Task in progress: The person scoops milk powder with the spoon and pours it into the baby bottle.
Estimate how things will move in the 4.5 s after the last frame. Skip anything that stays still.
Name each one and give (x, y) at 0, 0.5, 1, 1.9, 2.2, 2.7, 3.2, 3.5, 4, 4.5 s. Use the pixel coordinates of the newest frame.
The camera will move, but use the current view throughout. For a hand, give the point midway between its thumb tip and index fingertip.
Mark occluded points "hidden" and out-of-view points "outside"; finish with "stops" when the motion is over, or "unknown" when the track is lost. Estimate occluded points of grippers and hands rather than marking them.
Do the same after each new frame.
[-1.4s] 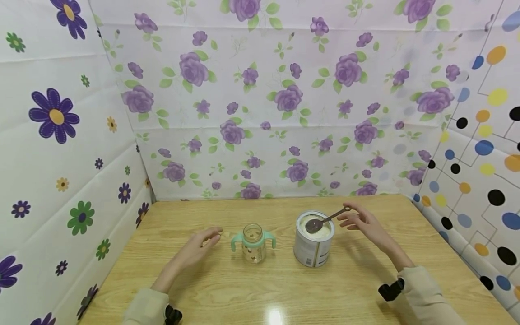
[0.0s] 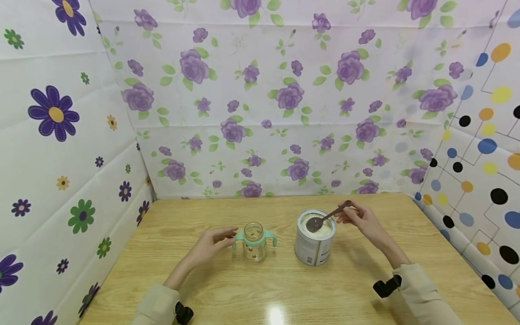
right hand: (335, 206) (333, 205) (333, 202) (334, 202) (331, 204) (329, 206) (335, 205) (340, 205) (343, 203) (346, 200)

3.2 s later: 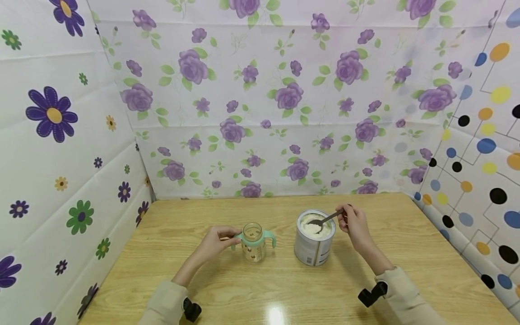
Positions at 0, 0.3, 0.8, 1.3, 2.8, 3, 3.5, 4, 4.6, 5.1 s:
dark brown long-handled spoon: (327, 218) (327, 218) (329, 215) (332, 211) (331, 215) (330, 214) (327, 213) (323, 211) (319, 209) (317, 208)
right hand: (335, 206) (339, 205) (342, 203) (345, 200) (339, 209) (340, 207) (338, 204) (334, 202) (330, 200) (329, 199)

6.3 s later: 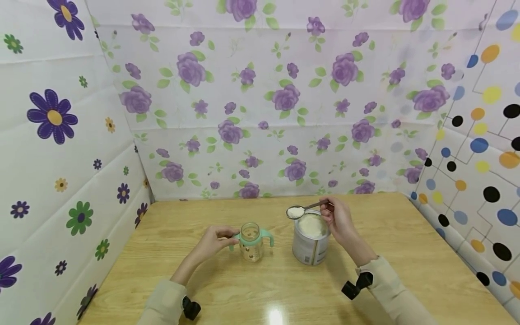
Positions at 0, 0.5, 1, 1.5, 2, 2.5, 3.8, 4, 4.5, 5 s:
dark brown long-handled spoon: (309, 207) (305, 206) (302, 205) (299, 205) (295, 205) (292, 206) (279, 212) (277, 212) (273, 214) (270, 215)
right hand: (319, 197) (316, 197) (312, 196) (309, 196) (305, 196) (302, 197) (290, 201) (288, 201) (285, 202) (281, 204)

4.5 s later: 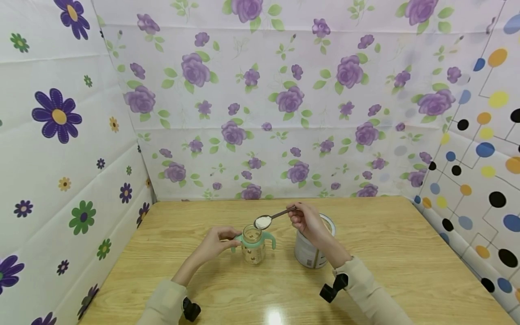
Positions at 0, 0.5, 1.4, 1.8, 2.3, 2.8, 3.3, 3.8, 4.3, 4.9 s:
dark brown long-handled spoon: (275, 216) (273, 217) (268, 219) (266, 220) (266, 221) (264, 225) (266, 226) (268, 222) (271, 216) (277, 212)
right hand: (288, 204) (284, 206) (277, 207) (272, 208) (270, 212) (267, 220) (268, 224) (273, 218) (280, 210) (287, 205)

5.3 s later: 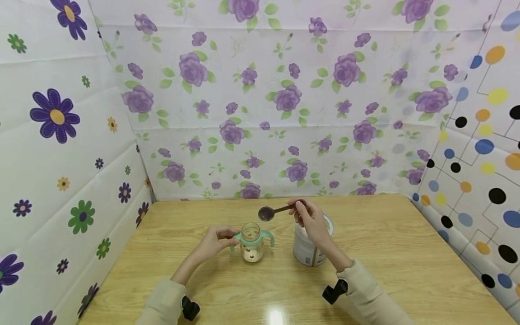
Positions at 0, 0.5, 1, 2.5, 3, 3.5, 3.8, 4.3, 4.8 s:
dark brown long-handled spoon: (279, 209) (286, 209) (294, 207) (314, 209) (320, 212) (320, 212) (316, 215) (313, 219) (315, 220)
right hand: (289, 202) (297, 200) (305, 198) (325, 197) (330, 198) (324, 200) (317, 203) (314, 208) (322, 208)

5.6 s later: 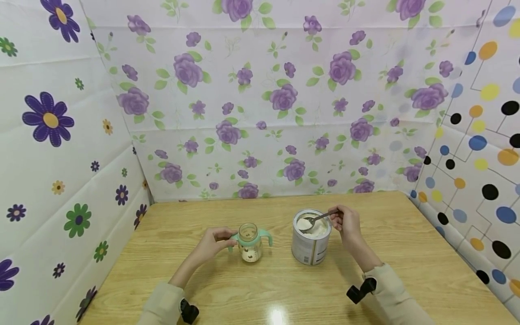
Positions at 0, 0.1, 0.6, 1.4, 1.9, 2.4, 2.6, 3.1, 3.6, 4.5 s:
dark brown long-handled spoon: (318, 218) (319, 216) (322, 215) (320, 210) (317, 208) (314, 207) (313, 206) (310, 204) (306, 203) (297, 204)
right hand: (330, 207) (331, 206) (333, 206) (332, 202) (329, 200) (327, 198) (325, 197) (322, 195) (319, 195) (310, 195)

